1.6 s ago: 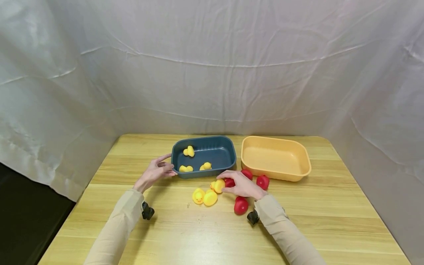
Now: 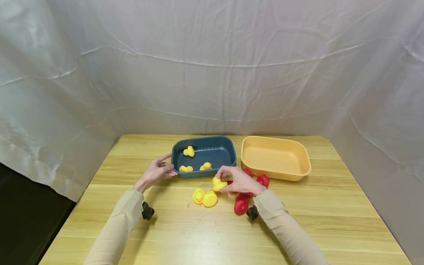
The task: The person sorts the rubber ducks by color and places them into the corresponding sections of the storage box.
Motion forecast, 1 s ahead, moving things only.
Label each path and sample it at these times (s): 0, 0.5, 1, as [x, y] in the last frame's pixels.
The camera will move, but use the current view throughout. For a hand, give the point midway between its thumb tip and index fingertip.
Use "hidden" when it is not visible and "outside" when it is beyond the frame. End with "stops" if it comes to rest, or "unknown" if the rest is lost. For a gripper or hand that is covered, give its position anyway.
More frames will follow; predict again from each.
yellow rubber duck: [219, 184] [217, 174] [216, 161]
right hand: [219, 185] [216, 174] [215, 162]

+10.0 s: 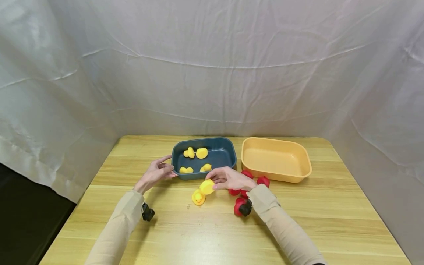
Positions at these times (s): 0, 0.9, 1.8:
yellow rubber duck: [207, 187] [210, 165] [218, 156]
right hand: [210, 184] [214, 164] [222, 156]

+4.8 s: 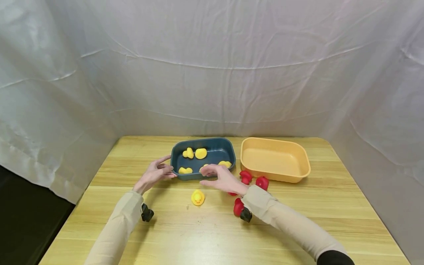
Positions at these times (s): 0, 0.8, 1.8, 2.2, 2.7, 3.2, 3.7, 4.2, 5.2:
yellow rubber duck: [197, 197] [197, 197] [197, 198] [197, 198] [197, 195] [197, 191] [198, 185] [199, 178] [208, 158]
right hand: [201, 178] [195, 190] [198, 198] [198, 198] [198, 195] [198, 191] [198, 186] [200, 179] [209, 158]

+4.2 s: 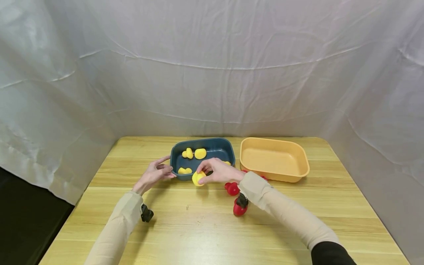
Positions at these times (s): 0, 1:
yellow rubber duck: [199, 178] [208, 158]
right hand: [200, 179] [208, 158]

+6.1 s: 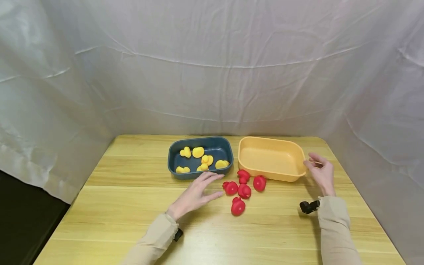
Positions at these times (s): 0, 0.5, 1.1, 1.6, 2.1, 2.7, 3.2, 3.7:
red rubber duck: [238, 207] [238, 207] [238, 206] [238, 207] [238, 207] [237, 201] [235, 193] [236, 179]
left hand: [225, 185] [239, 203] [239, 206] [239, 208] [239, 208] [238, 203] [237, 194] [237, 179]

